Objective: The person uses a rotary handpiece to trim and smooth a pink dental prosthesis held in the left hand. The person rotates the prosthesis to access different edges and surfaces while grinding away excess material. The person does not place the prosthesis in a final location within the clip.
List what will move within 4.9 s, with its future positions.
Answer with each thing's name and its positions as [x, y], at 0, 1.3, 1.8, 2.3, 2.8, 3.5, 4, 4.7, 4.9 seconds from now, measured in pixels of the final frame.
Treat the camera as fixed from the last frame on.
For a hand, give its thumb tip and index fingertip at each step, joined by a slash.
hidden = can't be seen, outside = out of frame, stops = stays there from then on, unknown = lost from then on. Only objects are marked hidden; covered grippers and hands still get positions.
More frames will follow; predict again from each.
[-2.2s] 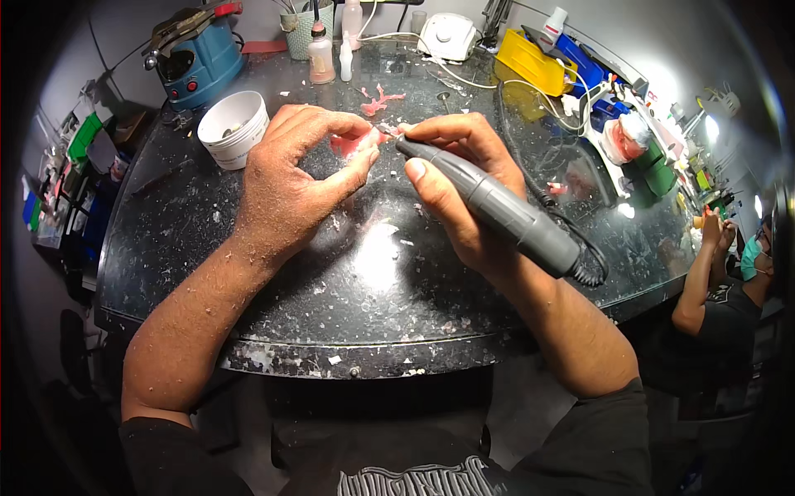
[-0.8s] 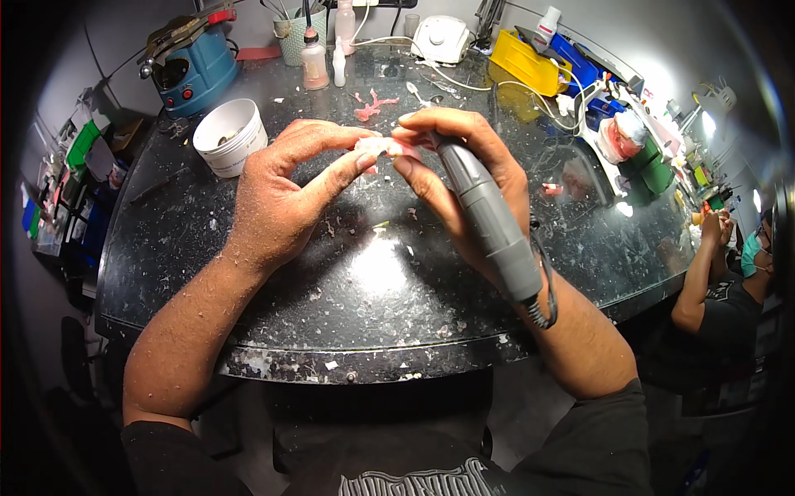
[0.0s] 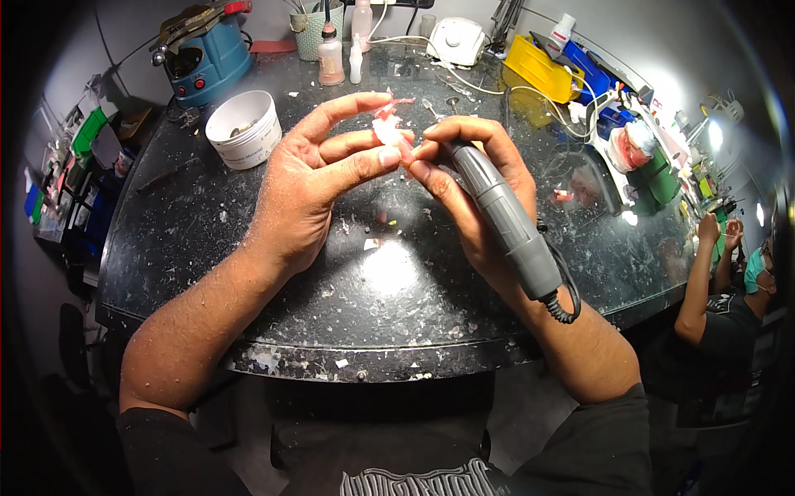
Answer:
gray rotary handpiece: [502, 216] [511, 218] [507, 224] [504, 228] [504, 225] [505, 225] [510, 226] [524, 225] [513, 224]
pink dental prosthesis: [391, 136] [375, 140] [375, 143] [383, 134] [383, 143] [383, 145] [394, 143] stops
left hand: [390, 150]/[383, 106] [389, 167]/[368, 115] [385, 162]/[362, 118] [376, 147]/[348, 126] [379, 153]/[354, 132] [378, 153]/[355, 133] [390, 162]/[367, 149] [393, 162]/[373, 165] [395, 168]/[376, 168]
right hand: [422, 170]/[432, 130] [423, 179]/[432, 152] [423, 182]/[428, 152] [422, 179]/[434, 148] [421, 182]/[431, 145] [421, 180]/[428, 144] [423, 181]/[442, 141] [447, 169]/[469, 125] [429, 179]/[444, 139]

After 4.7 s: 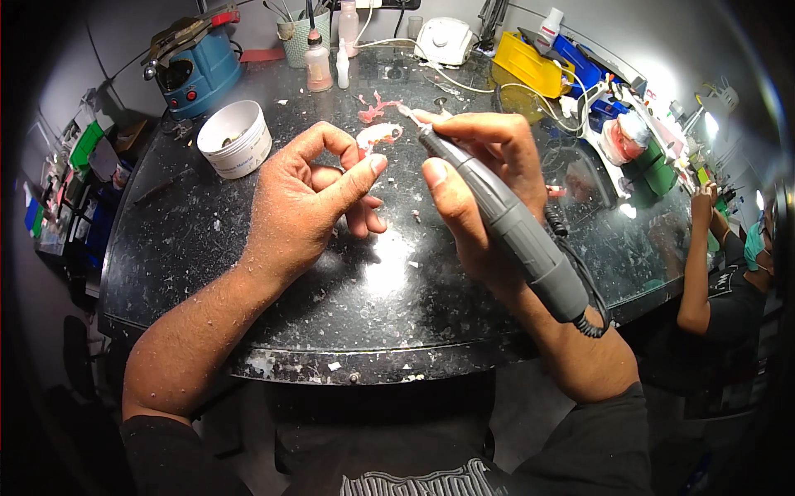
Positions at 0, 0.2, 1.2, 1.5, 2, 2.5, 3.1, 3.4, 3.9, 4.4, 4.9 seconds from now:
gray rotary handpiece: [509, 222] [499, 221] [494, 219] [501, 215] [499, 233] [477, 248] [480, 249] [475, 248] [472, 256] [473, 251] [478, 250]
pink dental prosthesis: [376, 136] [376, 141] [386, 144] [395, 131] [365, 145] [364, 143] [365, 143] [366, 144] [371, 126] [377, 133] [378, 134]
left hand: [377, 164]/[358, 168] [380, 171]/[361, 171] [390, 189]/[369, 168] [375, 180]/[370, 147] [358, 153]/[364, 134] [358, 153]/[368, 133] [358, 160]/[363, 133] [359, 161]/[364, 132] [361, 146]/[371, 113] [365, 150]/[378, 121] [361, 146]/[372, 127]
right hand: [428, 168]/[449, 124] [411, 180]/[425, 139] [395, 170]/[422, 120] [414, 167]/[435, 112] [419, 177]/[422, 130] [401, 202]/[402, 158] stops

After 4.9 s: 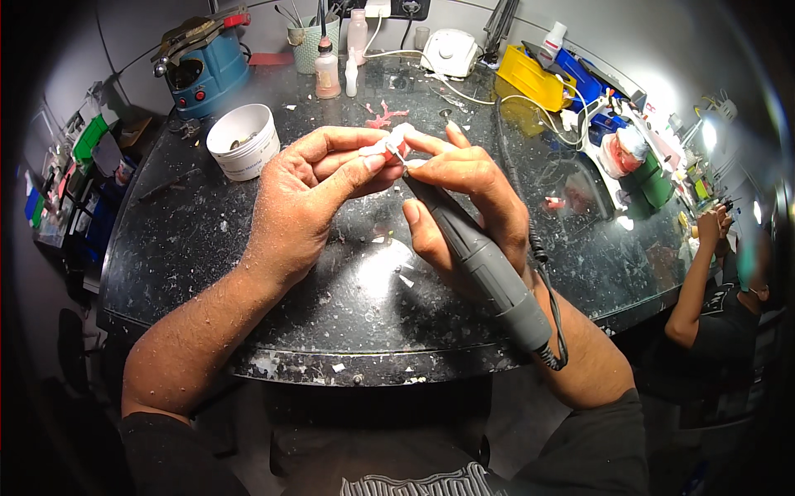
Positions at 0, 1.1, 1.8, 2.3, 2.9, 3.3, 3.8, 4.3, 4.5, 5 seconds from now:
pink dental prosthesis: [389, 145] [389, 146] [393, 145] [392, 144] [390, 149] [393, 146] [380, 154] [379, 153] [380, 152] [380, 159]
left hand: [373, 156]/[383, 137] [374, 162]/[383, 142] [376, 167]/[385, 141] [374, 165]/[383, 141] [376, 164]/[385, 147] [374, 165]/[376, 153] [378, 177]/[372, 168] stops
right hand: [407, 214]/[416, 172] [402, 221]/[406, 178] [407, 218]/[412, 181] [405, 215]/[409, 181] [401, 224]/[403, 183] [410, 214]/[420, 173] [396, 226]/[399, 183] [398, 227]/[399, 183] [398, 228]/[400, 182] [404, 221]/[406, 183]

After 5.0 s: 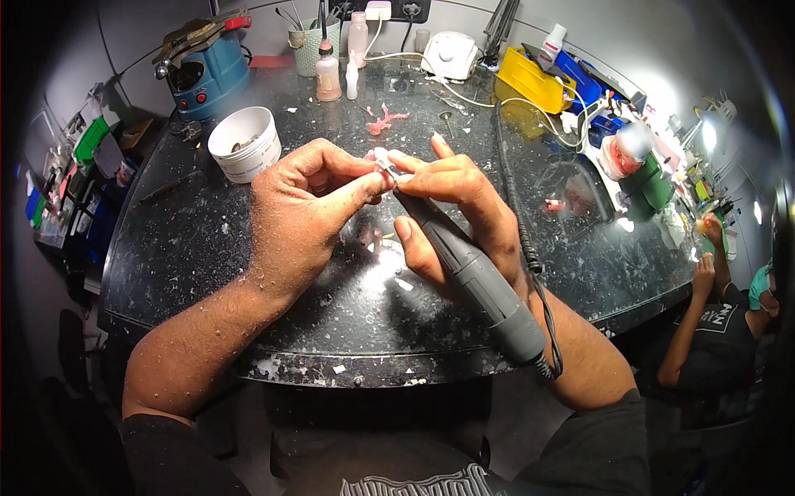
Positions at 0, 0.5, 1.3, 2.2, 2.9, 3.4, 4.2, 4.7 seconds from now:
gray rotary handpiece: [473, 270] [472, 271] [471, 273] [475, 272] [481, 269] stops
pink dental prosthesis: [381, 162] [383, 163] [386, 165] [386, 147] [387, 150] [391, 149] stops

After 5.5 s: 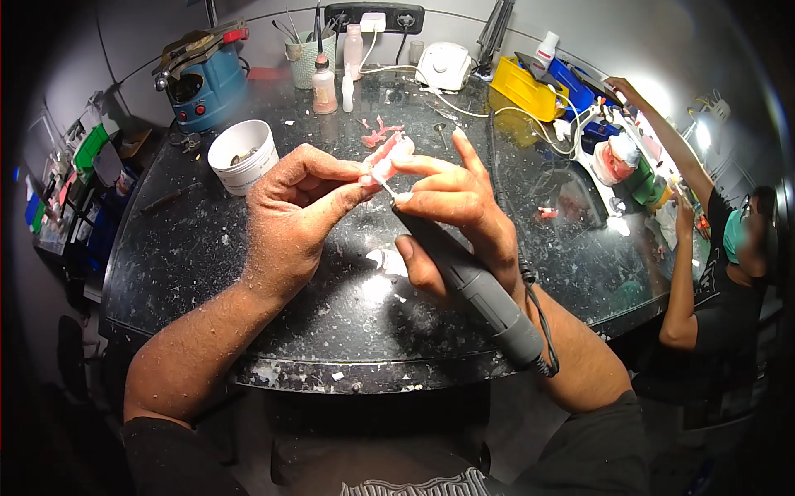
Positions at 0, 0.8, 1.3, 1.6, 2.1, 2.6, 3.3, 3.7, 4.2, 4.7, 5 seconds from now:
gray rotary handpiece: [472, 280] [473, 276] [487, 257] [496, 250] [511, 239] [524, 210] [517, 212] [514, 216] [514, 214] [500, 221] [498, 223]
pink dental prosthesis: [385, 160] [385, 165] [383, 159] [399, 168] [402, 175] [382, 167] [379, 170] stops
left hand: [365, 191]/[355, 179] [369, 186]/[355, 181] [375, 195]/[364, 183] [392, 207]/[394, 192] [381, 203]/[380, 170] [371, 198]/[372, 160] [372, 201]/[374, 161] [378, 202]/[377, 164] [370, 202]/[376, 167] stops
right hand: [403, 241]/[403, 206] [406, 234]/[413, 197] [398, 217]/[429, 163] [416, 191]/[443, 152] [429, 186]/[446, 144] [447, 170]/[452, 154] [437, 181]/[437, 163] [435, 187]/[430, 167] [433, 186]/[431, 167] [417, 204]/[410, 178] [415, 203]/[413, 178]

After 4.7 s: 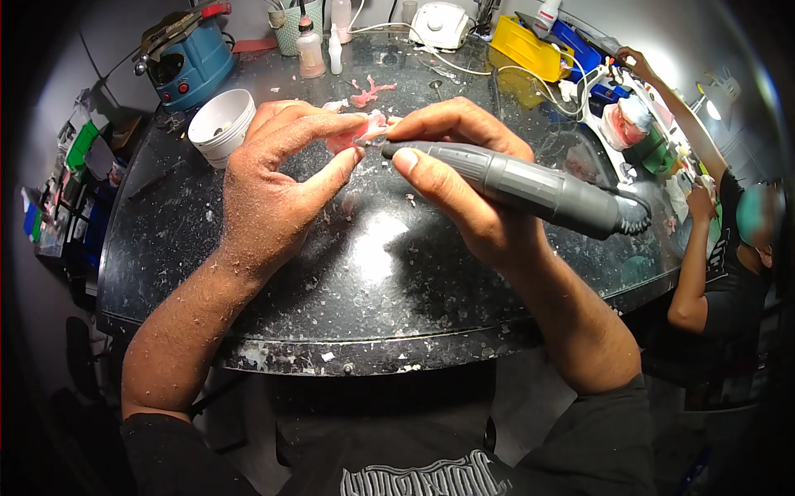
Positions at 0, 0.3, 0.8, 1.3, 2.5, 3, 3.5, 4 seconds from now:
gray rotary handpiece: [504, 179] [502, 180] [506, 187] [508, 197] [488, 203] [495, 199] [514, 181] [527, 174]
pink dental prosthesis: [359, 130] [360, 129] [375, 130] hidden [367, 130] [368, 132] [383, 136] [378, 127]
left hand: [350, 159]/[358, 126] [351, 160]/[358, 123] [370, 161]/[367, 128] unknown
right hand: [406, 160]/[398, 132] [405, 159]/[402, 131] [412, 151]/[417, 123] [411, 151]/[418, 124] [392, 174]/[396, 136] [397, 165]/[403, 129] [421, 125]/[431, 87] [437, 116]/[439, 73]

